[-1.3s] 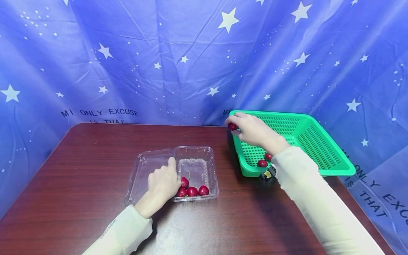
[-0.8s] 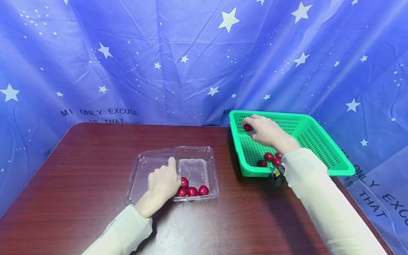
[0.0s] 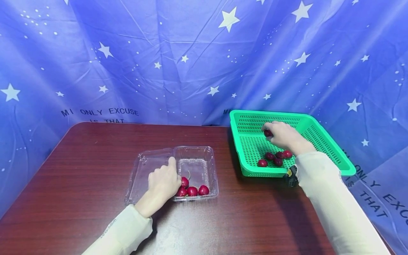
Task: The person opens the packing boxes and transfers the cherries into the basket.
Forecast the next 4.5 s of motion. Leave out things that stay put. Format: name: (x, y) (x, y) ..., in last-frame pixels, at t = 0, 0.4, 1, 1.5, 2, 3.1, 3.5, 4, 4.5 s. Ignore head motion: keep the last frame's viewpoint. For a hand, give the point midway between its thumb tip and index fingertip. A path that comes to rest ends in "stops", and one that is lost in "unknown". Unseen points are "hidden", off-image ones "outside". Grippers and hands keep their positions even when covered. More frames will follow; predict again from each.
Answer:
dark red cherry: (268, 132) (275, 136) (277, 141) (276, 142) (276, 144) (272, 151) stops
right hand: (271, 135) (278, 137) (281, 142) (281, 145) (279, 146) (279, 147) (280, 145) (275, 142) (262, 135)

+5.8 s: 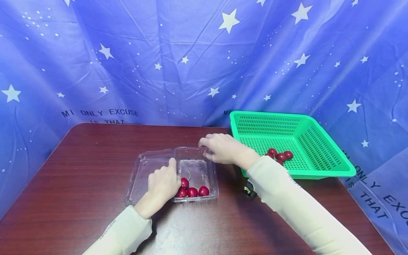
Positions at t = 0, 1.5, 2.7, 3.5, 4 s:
dark red cherry: (184, 183) (184, 183) (184, 181) (190, 173) (193, 166)
right hand: (208, 151) (189, 183) (190, 182) (197, 175) (199, 169)

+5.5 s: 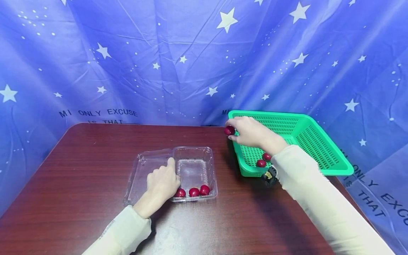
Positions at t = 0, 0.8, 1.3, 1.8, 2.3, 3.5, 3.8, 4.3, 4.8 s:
dark red cherry: (229, 130) (254, 127) (265, 126) (275, 132) (282, 140) (276, 148) stops
right hand: (233, 133) (257, 128) (268, 128) (279, 133) (287, 143) (283, 149) (285, 149) (284, 145) (280, 141)

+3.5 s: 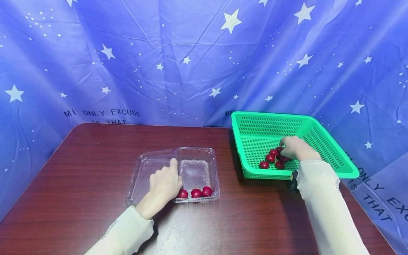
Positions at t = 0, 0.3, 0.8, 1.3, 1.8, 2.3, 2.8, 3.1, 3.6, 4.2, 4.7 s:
right hand: (287, 151) (289, 151) (288, 147) (283, 142) (272, 131) (249, 134) (224, 151) (212, 165) (207, 178) (210, 193) (206, 190)

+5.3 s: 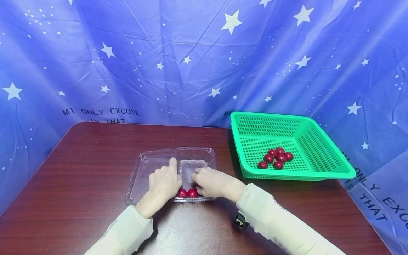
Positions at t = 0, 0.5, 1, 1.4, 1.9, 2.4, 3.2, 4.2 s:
dark red cherry: (199, 188) (198, 187) (198, 187) (198, 184) (200, 177) (204, 166) (210, 150) (231, 133)
right hand: (202, 187) (202, 189) (203, 187) (202, 186) (203, 180) (206, 168) (211, 153) (231, 137)

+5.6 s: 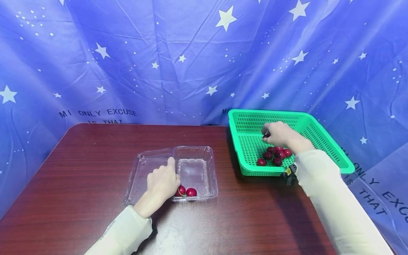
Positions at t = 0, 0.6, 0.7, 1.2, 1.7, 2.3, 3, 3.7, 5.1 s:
dark red cherry: (266, 135) (266, 139) (265, 139) (262, 143) (261, 146) (260, 149) (253, 152) stops
right hand: (268, 138) (267, 142) (267, 142) (264, 146) (264, 149) (264, 151) (266, 150) (264, 145) (229, 139)

